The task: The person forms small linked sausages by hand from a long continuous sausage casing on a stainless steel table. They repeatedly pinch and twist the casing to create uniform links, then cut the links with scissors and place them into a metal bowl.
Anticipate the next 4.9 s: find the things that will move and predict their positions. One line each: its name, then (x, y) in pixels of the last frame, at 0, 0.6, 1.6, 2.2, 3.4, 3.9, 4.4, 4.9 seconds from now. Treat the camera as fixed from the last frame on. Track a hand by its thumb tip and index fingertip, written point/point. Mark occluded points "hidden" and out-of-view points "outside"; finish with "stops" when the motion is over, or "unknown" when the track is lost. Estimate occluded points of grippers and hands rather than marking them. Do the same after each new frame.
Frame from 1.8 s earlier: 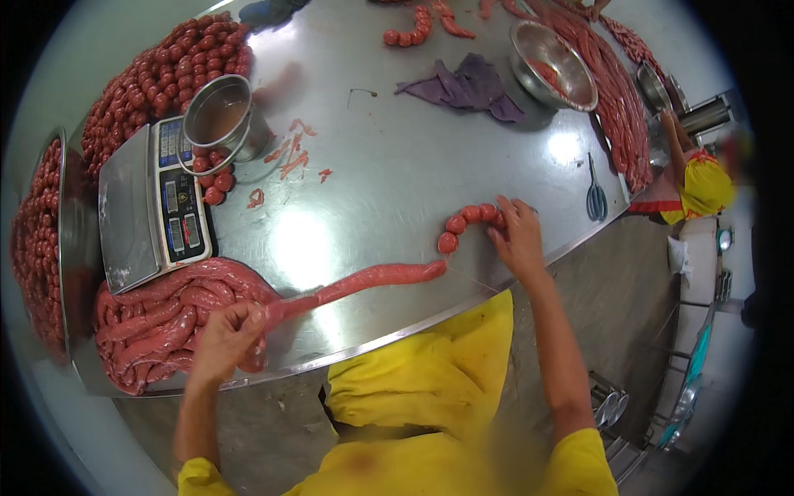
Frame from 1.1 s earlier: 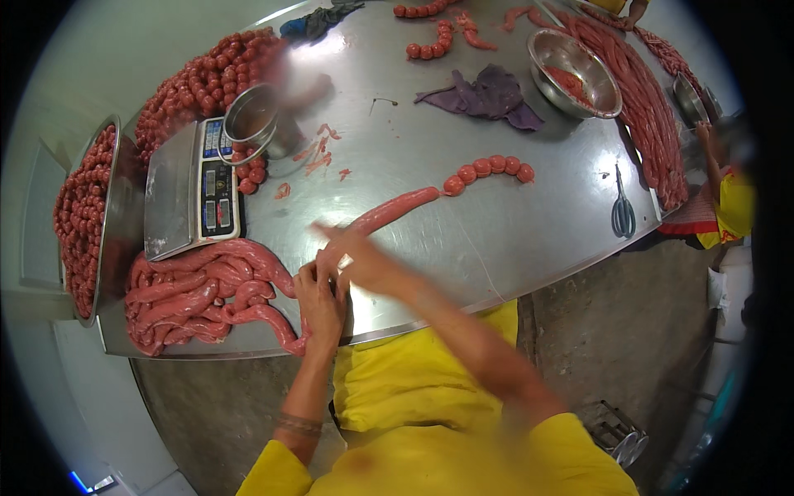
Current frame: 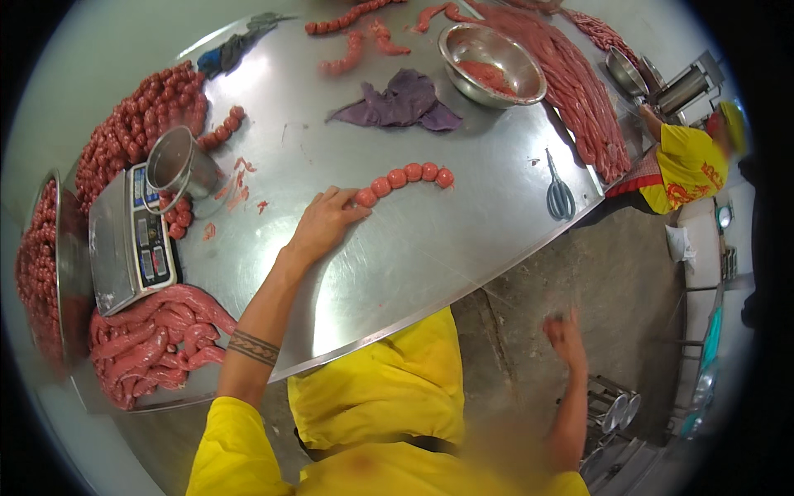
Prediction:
chain of round sausage links: (412, 172) (395, 180) (395, 180) (385, 185) (373, 194) (370, 197) stops
long stuffed sausage casing: (301, 241) (271, 290) (278, 268) (292, 266) (294, 254) (291, 270) (256, 334) (280, 283)
thin white tying string: hidden (452, 231) (477, 369) hidden (457, 281) (470, 314) (479, 337) (485, 355)
left hand: (351, 222)/(368, 211) (339, 232)/(330, 193) (337, 238)/(345, 232) (326, 244)/(341, 230) (315, 233)/(306, 224) (319, 258)/(334, 239) (311, 256)/(299, 234) (315, 261)/(320, 255)
right hand: (553, 332)/(554, 325) (459, 203)/(465, 176) (535, 399)/(535, 400) (481, 178)/(495, 161) (423, 353)/(418, 327) (582, 350)/(585, 338) (318, 299)/(314, 261) (542, 413)/(536, 413)

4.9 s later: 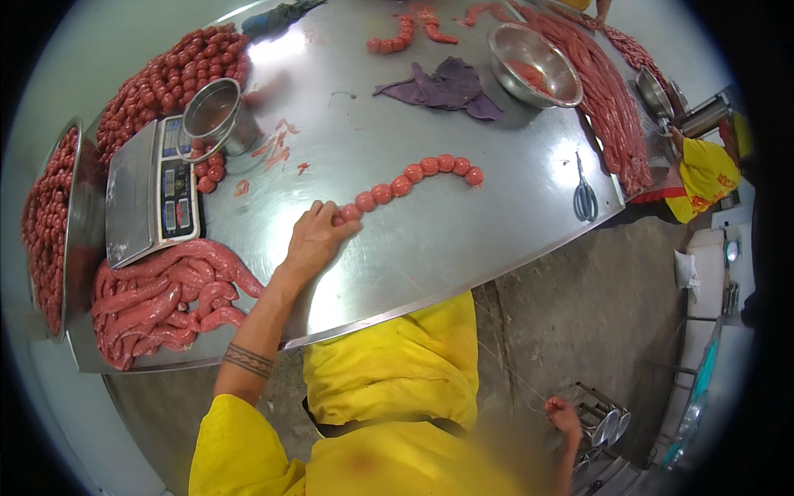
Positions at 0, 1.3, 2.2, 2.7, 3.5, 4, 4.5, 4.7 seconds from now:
chain of round sausage links: (413, 174) (396, 190) (396, 196) (399, 196) (385, 211) (389, 212) (383, 214) (396, 213)
long stuffed sausage casing: (310, 248) (245, 326) (244, 325) (283, 325) (255, 333) (277, 330) (250, 327) (270, 312)
thin white tying string: (496, 347) (513, 352) (515, 364) (515, 371) (508, 350) (503, 338) (500, 271) (496, 236)
left hand: (349, 229)/(355, 224) (326, 221)/(322, 215) (313, 245)/(297, 223) (322, 259)/(331, 249) (304, 258)/(295, 252) (314, 276)/(320, 270) (301, 262)/(297, 259) (318, 225)/(315, 221)
right hand: (545, 410)/(540, 410) (558, 386)/(554, 383) (318, 294)/(307, 251) (561, 383)/(561, 371) (397, 365)/(387, 330) (558, 359)/(552, 355) (475, 235)/(496, 207) (447, 184)/(471, 156)

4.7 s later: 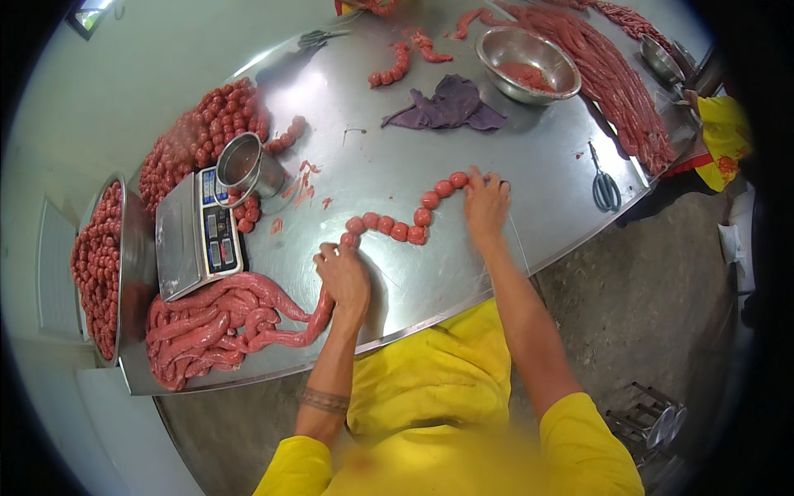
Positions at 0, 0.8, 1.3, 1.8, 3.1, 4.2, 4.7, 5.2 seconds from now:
chain of round sausage links: (418, 233) (439, 198) (431, 209) (435, 209) (432, 216) (433, 226) (426, 218) (433, 221)
long stuffed sausage casing: (310, 332) (286, 327) (297, 329) (284, 330) (292, 332) (346, 324) (312, 331) (309, 334)
thin white tying string: (519, 242) (519, 247) (455, 289) hidden hidden (549, 333) (509, 301) (467, 269)
left hand: (348, 252)/(346, 248) (357, 249)/(352, 254) (353, 248)/(351, 255) (350, 255)/(350, 256) (358, 273)/(350, 256) (378, 261)/(387, 251) (366, 267)/(351, 242) (371, 302)/(360, 296)
right hand: (464, 199)/(483, 167) (589, 237)/(598, 223) (417, 333)/(411, 288) (626, 359)/(631, 345) (628, 260)/(630, 244) (612, 368)/(609, 369) (637, 260)/(629, 256) (589, 198)/(597, 198)

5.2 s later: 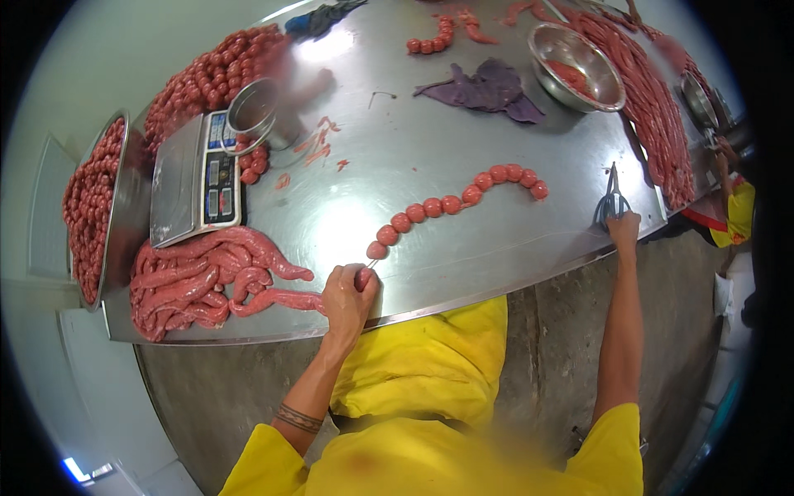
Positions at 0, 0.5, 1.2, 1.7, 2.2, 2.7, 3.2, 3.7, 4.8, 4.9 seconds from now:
chain of round sausage links: (452, 205) (443, 213) (434, 231) (436, 208) hidden hidden hidden hidden hidden hidden
long stuffed sausage casing: (300, 300) (282, 299) (277, 297) (307, 293) (307, 293) (319, 294) (399, 204) (415, 202) (383, 155) (383, 155)
blue-handled scissors: (613, 200) (391, 319) (552, 260) (622, 194) stops
thin white tying string: (471, 258) (434, 276) (454, 279) hidden hidden hidden hidden (547, 242) (466, 260) (471, 263)
left hand: (371, 278)/(361, 269) (356, 294)/(352, 287) (352, 294)/(342, 285) (434, 214)/(431, 203) (47, 172)/(29, 169) (335, 333)/(334, 302) (472, 213)/(475, 182) (373, 226)/(358, 219) (468, 246)/(459, 240) (469, 244)/(458, 240)
right hand: (606, 215)/(614, 216) (431, 339)/(403, 351) (551, 258)/(550, 262) (602, 200)/(607, 196) (467, 231)/(468, 225) (382, 313)/(372, 295) (539, 226)/(536, 215) (548, 283)/(557, 266) (477, 276)/(471, 270) (482, 281)/(477, 280)

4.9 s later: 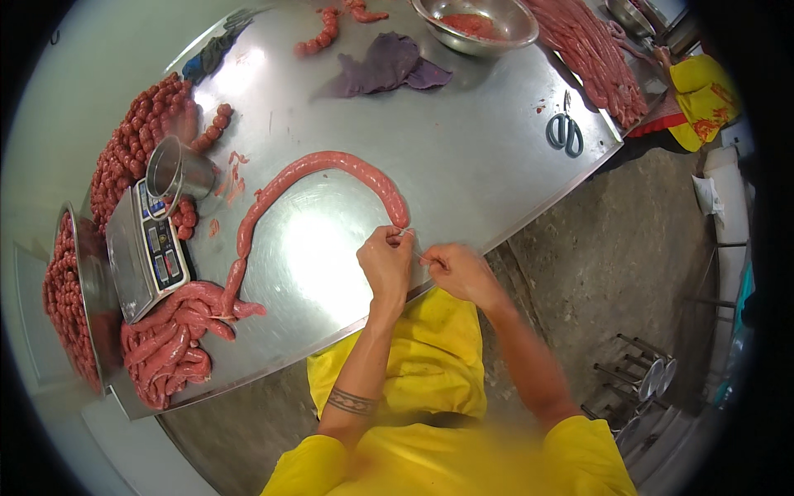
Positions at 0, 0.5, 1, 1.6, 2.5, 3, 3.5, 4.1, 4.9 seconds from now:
long stuffed sausage casing: (298, 170) (295, 172) (289, 176) (289, 181) (295, 178) (312, 247) (296, 263) (299, 287) (342, 266)
thin white tying string: (416, 250) (438, 238) (397, 250) (458, 246) hidden hidden hidden hidden hidden
left hand: (406, 232)/(395, 231) (388, 241)/(392, 244) (382, 261)/(391, 247) (401, 245)/(396, 245) (279, 307)/(271, 298) (223, 351)/(207, 340) (447, 208)/(439, 178) (432, 230)/(419, 231) (353, 265)/(341, 268)
right hand: (431, 265)/(427, 265) (480, 240)/(480, 242) (417, 256)/(408, 241) (497, 253)/(497, 254) (596, 321)/(602, 314) (416, 218)/(422, 203) (425, 221)/(429, 215) (418, 232)/(420, 221) (464, 202)/(467, 205)

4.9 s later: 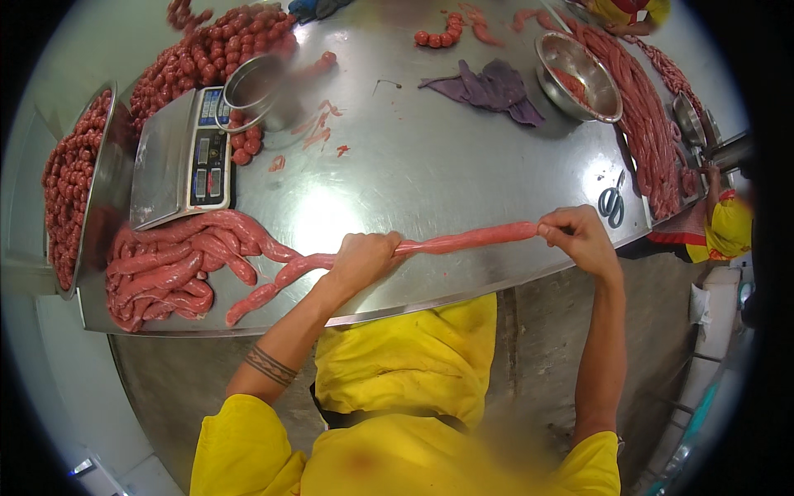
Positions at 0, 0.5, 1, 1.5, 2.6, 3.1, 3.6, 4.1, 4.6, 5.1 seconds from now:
long stuffed sausage casing: (397, 249) (377, 259) (389, 272) (386, 220) (396, 219) (391, 223) (388, 229) (366, 242) (433, 201) (419, 200)
thin white tying string: hidden hidden hidden hidden (508, 225) (529, 231) (521, 220) (472, 215) (506, 302) (540, 235)
left hand: (410, 252)/(395, 250) (369, 264)/(359, 264) (324, 283)/(312, 279) (331, 285)/(321, 253) (420, 234)/(411, 202) (491, 213)/(494, 198) (482, 196)/(500, 170) (469, 183)/(466, 172) (470, 203)/(474, 201) (453, 200)/(471, 179)
right hand: (538, 230)/(537, 233) (520, 246)/(524, 252) (517, 247)/(522, 252) (502, 200)/(503, 191) (513, 192)/(519, 170) (558, 257)/(584, 241) (622, 309)/(632, 295) (481, 275)/(499, 236) (542, 409)/(540, 407) (610, 275)/(618, 259)

